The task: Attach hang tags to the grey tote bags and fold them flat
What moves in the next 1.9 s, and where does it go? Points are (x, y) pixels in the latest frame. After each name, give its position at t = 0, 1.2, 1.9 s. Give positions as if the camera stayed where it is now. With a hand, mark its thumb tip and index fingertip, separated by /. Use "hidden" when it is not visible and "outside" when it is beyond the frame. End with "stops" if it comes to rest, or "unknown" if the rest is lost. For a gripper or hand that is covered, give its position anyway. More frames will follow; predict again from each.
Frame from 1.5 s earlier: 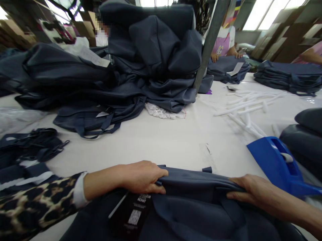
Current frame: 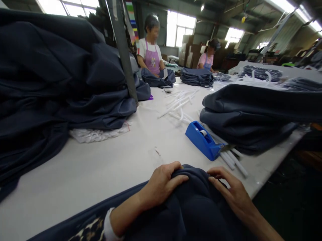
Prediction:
grey tote bag: (171, 218) (174, 224) (175, 221)
left hand: (188, 175)/(180, 179) (194, 222)/(186, 214) (179, 179)/(175, 174)
right hand: (211, 178)/(208, 173) (217, 212)/(216, 216) (192, 176)/(198, 176)

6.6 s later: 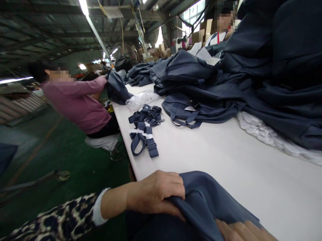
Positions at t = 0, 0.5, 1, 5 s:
grey tote bag: (199, 218) (192, 222) (192, 219) hidden
left hand: (189, 231)/(184, 210) (193, 229)/(211, 200) (198, 194)/(192, 188) unknown

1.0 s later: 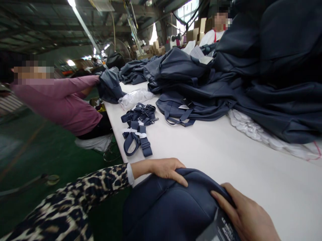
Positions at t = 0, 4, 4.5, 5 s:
grey tote bag: (184, 214) hidden outside outside

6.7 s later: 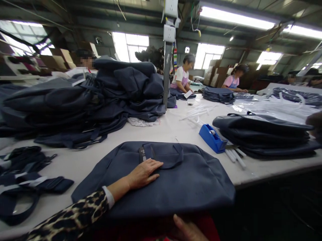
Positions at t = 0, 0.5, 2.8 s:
grey tote bag: (158, 179) (159, 177) (272, 117)
left hand: (159, 175)/(166, 166) (160, 172)/(164, 166) (195, 164)/(195, 165)
right hand: (178, 217)/(166, 217) (179, 206)/(171, 200) (249, 128)/(250, 119)

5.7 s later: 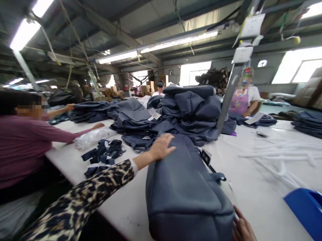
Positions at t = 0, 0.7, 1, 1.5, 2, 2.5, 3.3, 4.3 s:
grey tote bag: (186, 187) (212, 197) (217, 196) (210, 187) (197, 213) (197, 209) (196, 210) (198, 213)
left hand: (178, 149)/(177, 143) (188, 185)/(185, 184) (205, 198)/(211, 182) (176, 175)/(174, 163) (173, 204)/(177, 184) (192, 218)/(193, 219) (183, 213)/(185, 209) (158, 204)/(163, 197)

